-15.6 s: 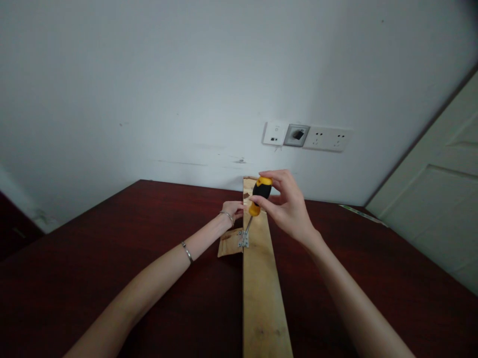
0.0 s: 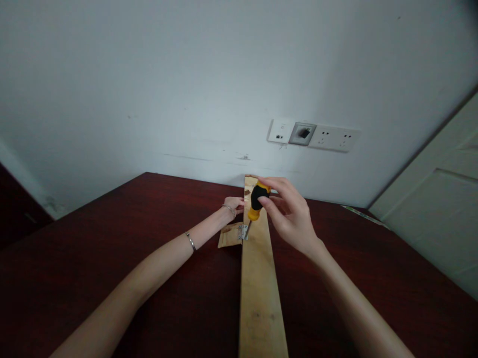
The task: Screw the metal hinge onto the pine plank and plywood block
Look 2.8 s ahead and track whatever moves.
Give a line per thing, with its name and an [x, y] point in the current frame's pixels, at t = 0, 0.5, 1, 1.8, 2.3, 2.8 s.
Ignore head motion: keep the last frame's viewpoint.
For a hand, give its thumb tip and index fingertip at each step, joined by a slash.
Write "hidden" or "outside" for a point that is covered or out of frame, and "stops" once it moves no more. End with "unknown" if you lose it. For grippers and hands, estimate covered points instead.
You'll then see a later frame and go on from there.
yellow and black screwdriver: [254, 213] [257, 211] [261, 208] [289, 227] [286, 231] [286, 232]
right hand: [263, 201]/[258, 181] [264, 196]/[270, 176] [270, 196]/[280, 170] [282, 204]/[284, 202] [278, 210]/[280, 209] [278, 212]/[280, 211]

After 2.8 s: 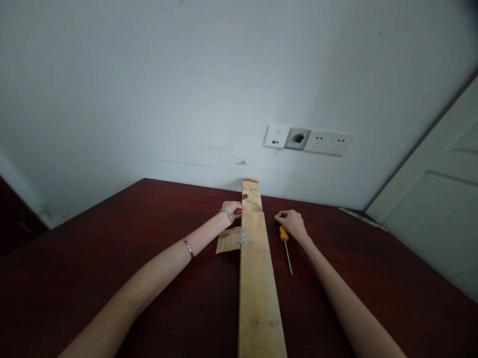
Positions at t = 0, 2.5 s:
right hand: [276, 216]/[279, 215] [249, 274]/[262, 260]

